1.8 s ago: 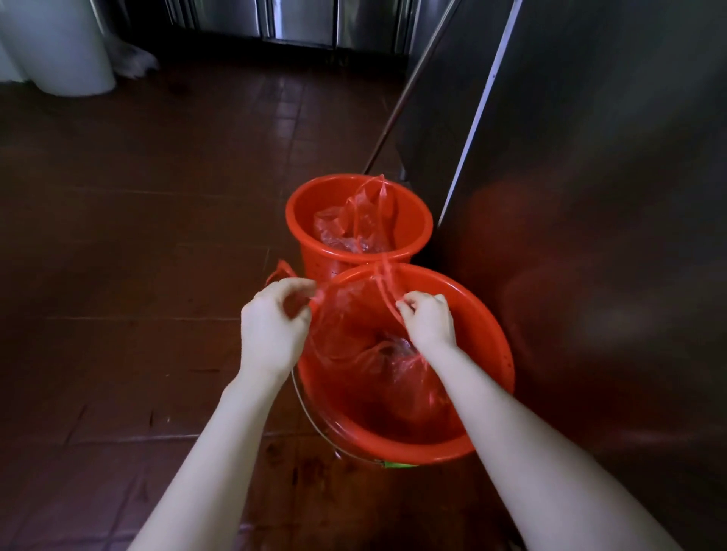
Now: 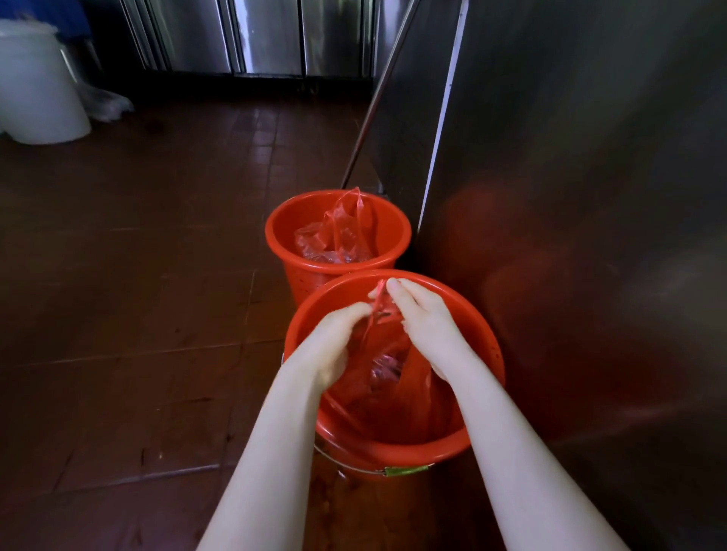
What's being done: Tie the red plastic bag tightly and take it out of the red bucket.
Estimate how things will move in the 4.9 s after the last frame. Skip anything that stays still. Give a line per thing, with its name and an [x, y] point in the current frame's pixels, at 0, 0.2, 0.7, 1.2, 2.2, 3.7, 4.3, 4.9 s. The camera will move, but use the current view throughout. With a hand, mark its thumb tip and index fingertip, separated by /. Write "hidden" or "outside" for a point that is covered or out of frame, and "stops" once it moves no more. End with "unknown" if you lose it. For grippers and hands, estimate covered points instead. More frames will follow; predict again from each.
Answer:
red plastic bag: [386, 375] [394, 378] [389, 377] [381, 383] [391, 393] [248, 383] [168, 314] [168, 314]
red plastic bag: [336, 234] [336, 234] [336, 234] [336, 234] [336, 234] [336, 234] [336, 234] [324, 280]
red bucket: [393, 373] [393, 373] [393, 373] [393, 373] [393, 373] [221, 368] [136, 318] [130, 309]
red bucket: [337, 241] [337, 241] [337, 241] [337, 241] [337, 241] [337, 241] [340, 255] [334, 292]
left hand: [377, 306]/[396, 311] [391, 327]/[408, 341] [386, 319]/[366, 325] [374, 310]/[346, 318] [331, 327]/[301, 351] [250, 449]/[246, 437] [192, 348]/[185, 341] [199, 343]/[192, 324]
right hand: [387, 282]/[370, 294] [403, 279]/[380, 292] [399, 291]/[408, 318] [385, 332]/[375, 345] [403, 281]/[412, 305] [377, 371]/[374, 351] [329, 284]/[335, 256] [331, 337]/[324, 319]

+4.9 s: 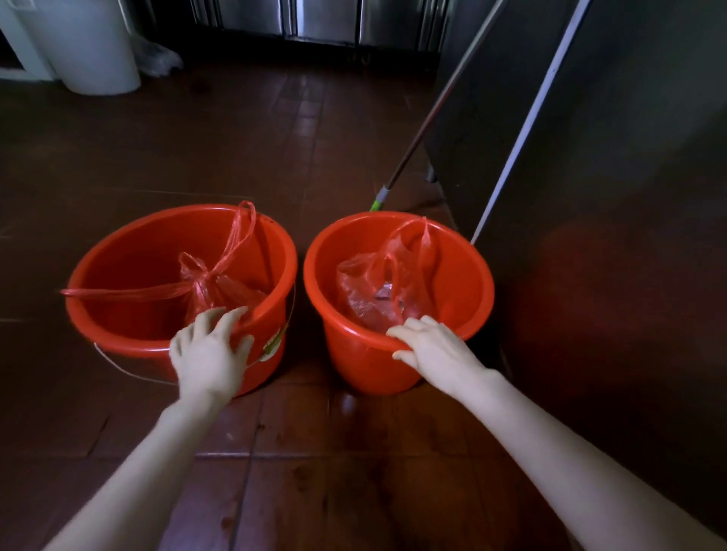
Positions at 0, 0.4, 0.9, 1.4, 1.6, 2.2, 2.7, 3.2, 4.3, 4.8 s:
red plastic bag: [386, 284] [396, 354] [424, 427] [428, 472] [429, 481] [422, 502] [420, 502] [418, 500] [407, 498] [402, 497]
red bucket: [184, 295] [193, 314] stops
red bucket: [395, 298] [410, 360] [431, 428] [421, 461] stops
left hand: [250, 339]/[243, 316] [380, 433]/[381, 423] [352, 473]/[333, 477] [419, 417]/[402, 403] [437, 413]/[420, 396] [414, 388]/[427, 381] [414, 384]/[422, 411] [412, 406]/[423, 418] [398, 401]/[385, 412] [413, 389]/[405, 410]
right hand: [392, 352]/[385, 330] [420, 427]/[418, 411] [464, 527]/[457, 525] [466, 378]/[463, 366] [449, 365]/[440, 387] [425, 401]/[429, 398] [429, 397]/[421, 392] [440, 378]/[435, 382] [413, 403]/[407, 404] [433, 391]/[438, 414]

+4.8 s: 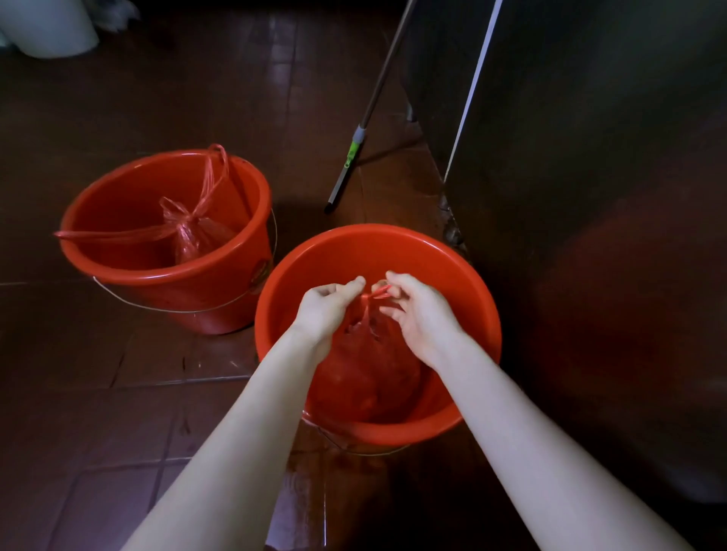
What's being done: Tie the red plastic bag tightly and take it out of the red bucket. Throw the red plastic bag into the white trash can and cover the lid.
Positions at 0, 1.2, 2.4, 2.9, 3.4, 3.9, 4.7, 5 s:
red plastic bag: [199, 235] [199, 235] [203, 273] [214, 350] [153, 287] hidden hidden hidden
red plastic bag: [363, 364] [369, 365] [384, 343] [386, 355] [393, 291] hidden hidden outside
red bucket: [170, 239] [170, 239] [162, 259] [151, 310] [151, 310] [151, 310] hidden hidden
left hand: [367, 278]/[365, 301] [255, 347]/[261, 308] [209, 336]/[219, 301] [204, 334]/[192, 304] [111, 261]/[109, 242] unknown
right hand: [383, 277]/[385, 291] [388, 310]/[391, 304] [390, 331]/[397, 327] [396, 346]/[391, 342] [426, 277]/[420, 257] unknown

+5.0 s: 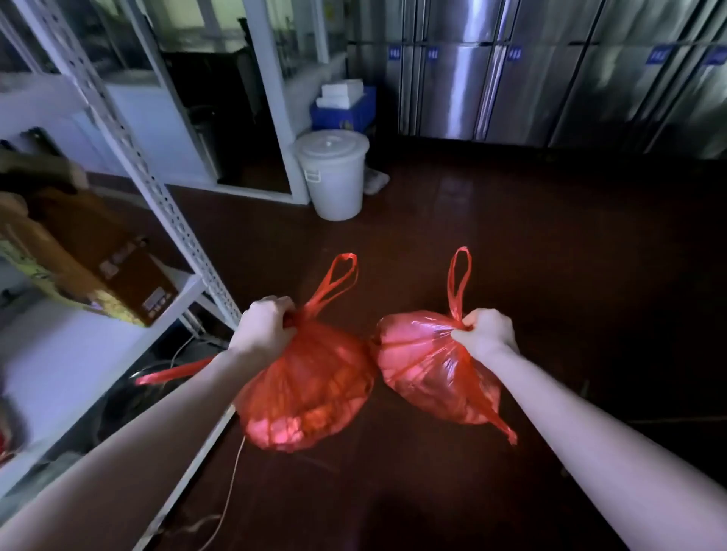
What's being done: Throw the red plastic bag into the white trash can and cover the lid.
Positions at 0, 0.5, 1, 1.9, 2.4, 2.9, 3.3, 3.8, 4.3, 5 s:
red plastic bag: [307, 384] [314, 226] [360, 158] [390, 125] [393, 159] [389, 173] [382, 178] stops
red plastic bag: [435, 367] [403, 228] [421, 156] [422, 113] [412, 150] [407, 161] [399, 136] hidden hidden hidden
round white trash can lid: [332, 145] [332, 145] [332, 145] [332, 145] [332, 145] [332, 145] [332, 145] [332, 145] [332, 147] [315, 164]
left hand: [290, 332]/[293, 316] [320, 197]/[321, 190] [360, 139]/[358, 135] [387, 114]/[386, 112] [390, 148]/[387, 148] [388, 161]/[385, 161] [370, 128]/[371, 127] [331, 142]/[323, 138] [325, 147]/[319, 145] [321, 161]/[311, 162]
right hand: [453, 331]/[461, 323] [428, 215]/[431, 214] [435, 154]/[439, 156] [430, 116]/[432, 118] [418, 153]/[421, 157] [410, 165]/[410, 169] [387, 133]/[385, 134] [337, 135]/[333, 132] [329, 142]/[327, 142] [312, 151]/[308, 153]

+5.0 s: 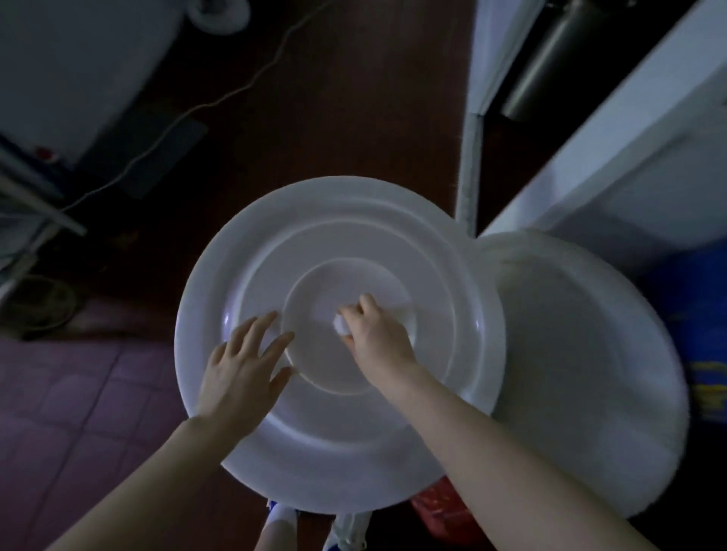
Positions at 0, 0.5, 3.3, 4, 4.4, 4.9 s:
red plastic bag: [448, 511] hidden [470, 502] outside outside [635, 466]
red plastic bag: hidden hidden outside outside outside [660, 454]
round white trash can lid: [341, 339] [220, 389] [274, 360] stops
left hand: [289, 377]/[288, 338] [176, 472]/[174, 429] [478, 511]/[489, 505] outside outside [726, 416]/outside
right hand: [345, 325]/[345, 310] [214, 381]/[203, 372] outside outside outside outside

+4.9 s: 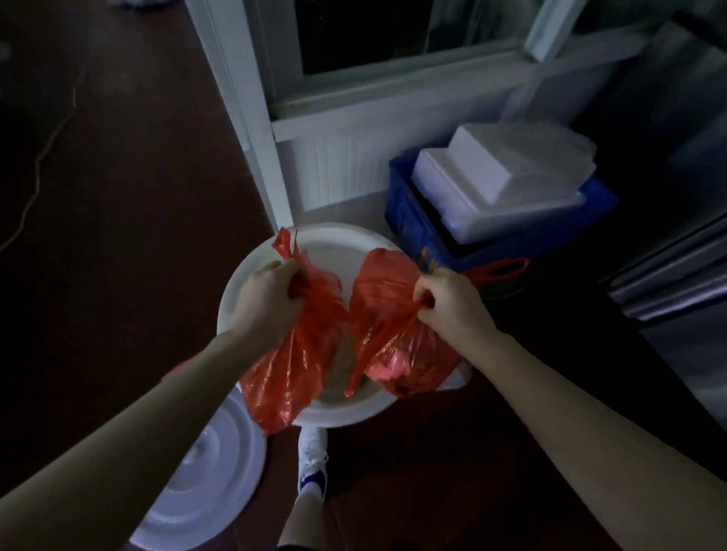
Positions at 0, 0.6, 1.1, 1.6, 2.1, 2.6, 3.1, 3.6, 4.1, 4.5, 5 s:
red plastic bag: [295, 347] [312, 315] [307, 320] [297, 335] [297, 335] [297, 335] [297, 335] [297, 335] [297, 335] hidden hidden
red plastic bag: [398, 324] [367, 329] [353, 337] [361, 326] [361, 326] [361, 326] [361, 326] [361, 326] [361, 326] hidden hidden
round white trash can lid: [199, 460] [199, 460] [199, 460] [199, 460] [199, 460] [199, 460] [193, 456] [164, 464] [56, 471] [154, 369] [324, 310]
left hand: [294, 296]/[307, 283] [299, 301]/[301, 295] [303, 310]/[305, 299] [241, 344]/[241, 330] [99, 493]/[85, 477] [105, 532]/[87, 518] [169, 503]/[152, 494] [131, 522]/[113, 513] outside [62, 461]/[40, 431] [255, 337]/[247, 310]
right hand: [426, 314]/[420, 304] [358, 301]/[357, 303] [349, 310]/[346, 303] [303, 325]/[298, 312] [173, 424]/[161, 410] [146, 476]/[135, 462] [185, 457]/[178, 455] [155, 460]/[147, 459] [37, 470]/[27, 458] [137, 359]/[130, 349] [317, 297]/[309, 287]

